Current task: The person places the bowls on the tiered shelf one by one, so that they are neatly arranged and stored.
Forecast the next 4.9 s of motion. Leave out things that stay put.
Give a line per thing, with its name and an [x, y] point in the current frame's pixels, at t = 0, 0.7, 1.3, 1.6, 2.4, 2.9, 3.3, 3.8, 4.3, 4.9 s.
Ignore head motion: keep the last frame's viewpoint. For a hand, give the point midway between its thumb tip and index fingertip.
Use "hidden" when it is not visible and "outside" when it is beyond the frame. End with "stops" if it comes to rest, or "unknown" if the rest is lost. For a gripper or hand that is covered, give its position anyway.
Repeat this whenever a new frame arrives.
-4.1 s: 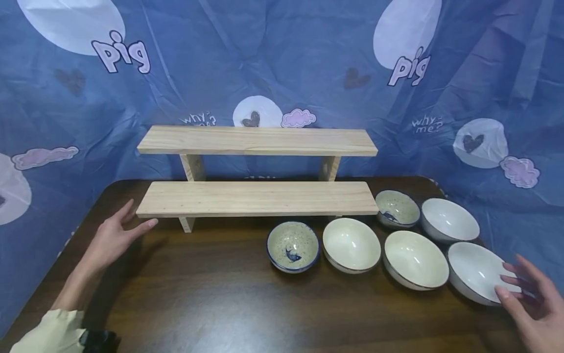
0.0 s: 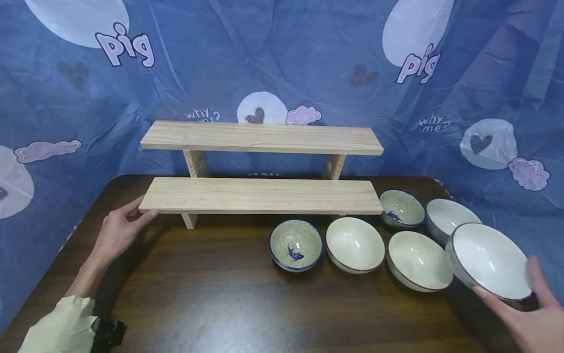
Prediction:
white bowl with dark rim: [490, 262] [446, 237] [409, 216] [395, 207] [353, 188] [337, 176] [327, 164] [312, 151] [290, 140] [275, 129]
right hand: [486, 260] [449, 241] [411, 220] [399, 211] [360, 191] [344, 178] [335, 166] [320, 154] [301, 143] [286, 132]

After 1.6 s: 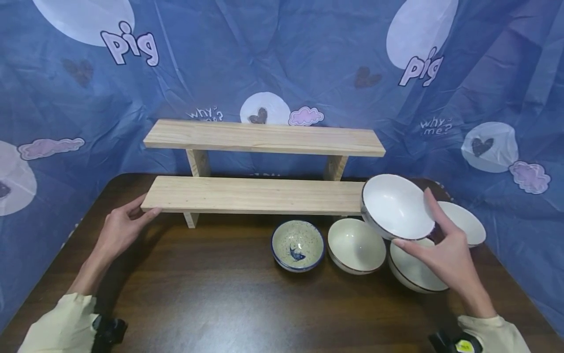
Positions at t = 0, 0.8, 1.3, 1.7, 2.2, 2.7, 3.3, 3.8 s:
white bowl with dark rim: [397, 208] [356, 189] [340, 177] [329, 165] [315, 151] [293, 140] [278, 130] [271, 124]
right hand: [401, 213] [362, 192] [347, 179] [338, 167] [323, 155] [304, 143] [289, 132] [281, 127]

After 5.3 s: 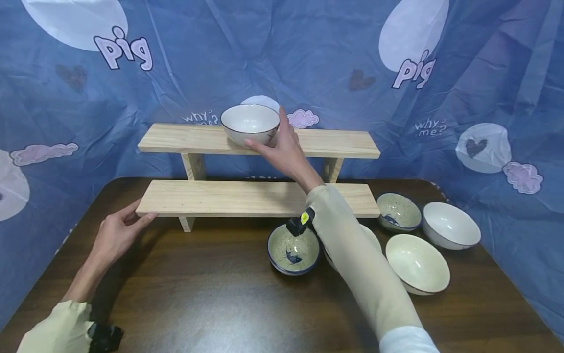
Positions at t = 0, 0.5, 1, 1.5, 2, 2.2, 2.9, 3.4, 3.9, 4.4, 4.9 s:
right hand: [264, 126] [281, 138] [307, 164] [344, 188] [377, 212] [390, 219] [422, 235] [429, 246] [426, 256] [421, 262] [419, 264]

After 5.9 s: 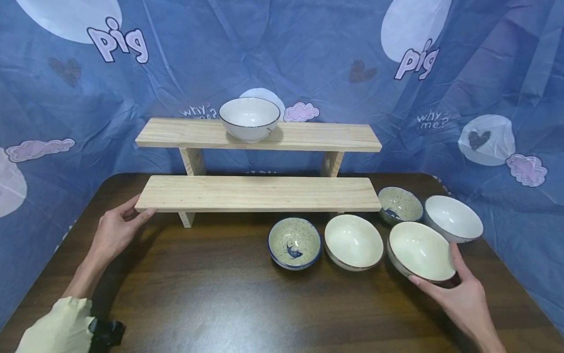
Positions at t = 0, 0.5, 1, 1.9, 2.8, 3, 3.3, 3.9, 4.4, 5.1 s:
cream bowl with brown rim: [421, 253] [421, 241] [411, 226] [373, 191] [347, 160] [342, 154] [337, 146] [325, 132] [317, 125] [311, 122]
right hand: [425, 254] [425, 242] [415, 227] [378, 193] [352, 162] [349, 156] [343, 148] [331, 134] [323, 126] [317, 122]

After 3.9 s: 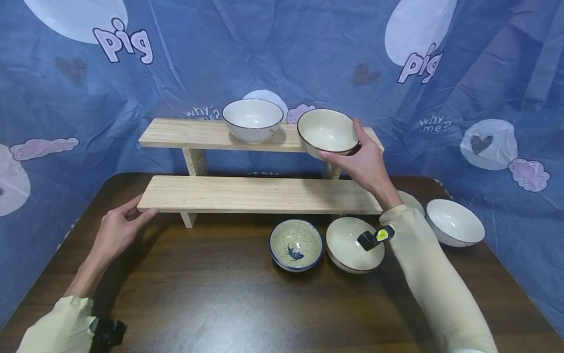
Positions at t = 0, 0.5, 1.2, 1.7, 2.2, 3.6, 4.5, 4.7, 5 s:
cream bowl with brown rim: [328, 134] [319, 127] [313, 124] stops
right hand: [334, 136] [326, 128] [320, 124] [316, 122] [330, 135] [374, 211] [363, 240] [359, 242] [357, 243]

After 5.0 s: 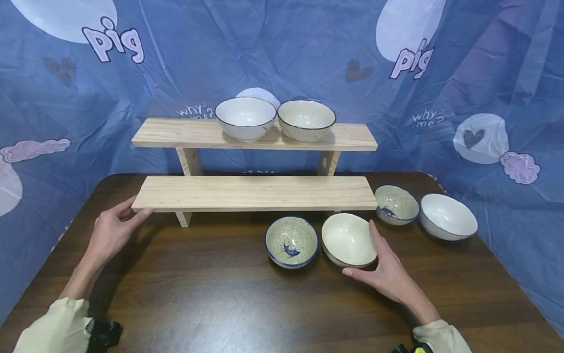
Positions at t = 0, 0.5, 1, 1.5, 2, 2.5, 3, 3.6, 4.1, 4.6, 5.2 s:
cream bowl with brown rim: [350, 241] [350, 241] [353, 237] [353, 225] [358, 206] [363, 186] [367, 163] [370, 144] [368, 133] [366, 127] [363, 125]
right hand: [352, 239] [353, 239] [356, 236] [357, 225] [362, 208] [366, 188] [370, 167] [373, 147] [372, 135] [370, 129] [368, 123]

